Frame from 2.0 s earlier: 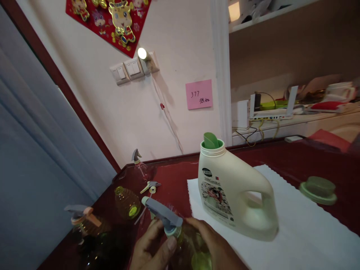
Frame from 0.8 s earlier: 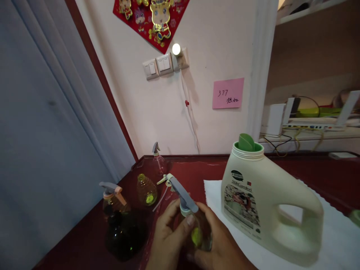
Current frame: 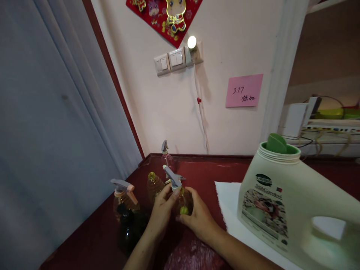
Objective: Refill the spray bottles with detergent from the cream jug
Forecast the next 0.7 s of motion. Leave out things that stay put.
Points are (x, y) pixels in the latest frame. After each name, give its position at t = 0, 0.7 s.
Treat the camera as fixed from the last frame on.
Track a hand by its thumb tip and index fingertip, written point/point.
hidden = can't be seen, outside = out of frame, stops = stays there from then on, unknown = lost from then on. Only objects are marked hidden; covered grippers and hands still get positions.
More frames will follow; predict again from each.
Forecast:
right hand: (179, 218)/(183, 189) (192, 198)/(193, 184)

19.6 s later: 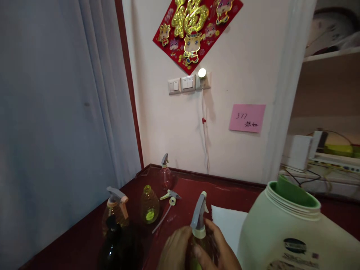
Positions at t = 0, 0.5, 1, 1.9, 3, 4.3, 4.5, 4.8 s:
translucent yellow spray bottle: (201, 254) (200, 261) (201, 259) (205, 258) (200, 256) stops
blue-grey trigger spray head with tube: (200, 214) (199, 215) (200, 215) (205, 214) (173, 186) (170, 194) (176, 197) (159, 193)
right hand: (198, 240)/(196, 218) (199, 236)/(196, 220) (196, 256)/(195, 225) (195, 261)/(193, 228) (198, 264)/(192, 231) stops

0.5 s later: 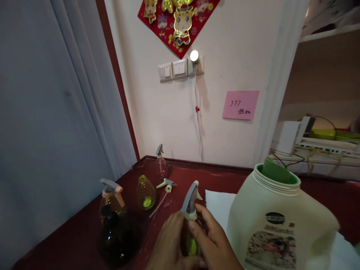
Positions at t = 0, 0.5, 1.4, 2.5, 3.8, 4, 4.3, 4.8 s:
blue-grey trigger spray head with tube: (191, 200) (192, 199) (194, 199) (161, 175) (159, 182) (165, 185) (146, 182) (134, 178)
left hand: (203, 260)/(196, 221) (195, 256)/(187, 207) (195, 211)/(199, 199) (167, 184)/(165, 178) (169, 195)/(165, 186) (171, 198)/(167, 189) (151, 194)/(150, 185) (143, 188)/(140, 178)
right hand: (191, 218)/(188, 205) (188, 235)/(188, 209) (188, 239)/(186, 211) (190, 241)/(185, 214) stops

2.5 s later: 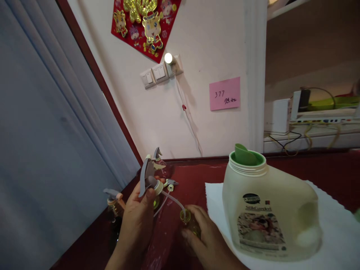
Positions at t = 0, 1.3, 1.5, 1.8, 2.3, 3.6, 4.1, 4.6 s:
translucent yellow spray bottle: (191, 227) (190, 226) (190, 226) (191, 227) (191, 230) (190, 232) (191, 231) (191, 235)
blue-grey trigger spray head with tube: (148, 178) (149, 185) (155, 187) (135, 187) (123, 185) (187, 201) stops
left hand: (153, 186)/(155, 180) (157, 195)/(157, 187) (159, 197)/(159, 190) (138, 197)/(141, 189) (130, 193)/(131, 184) (179, 190)/(176, 187) (177, 186)/(174, 182) unknown

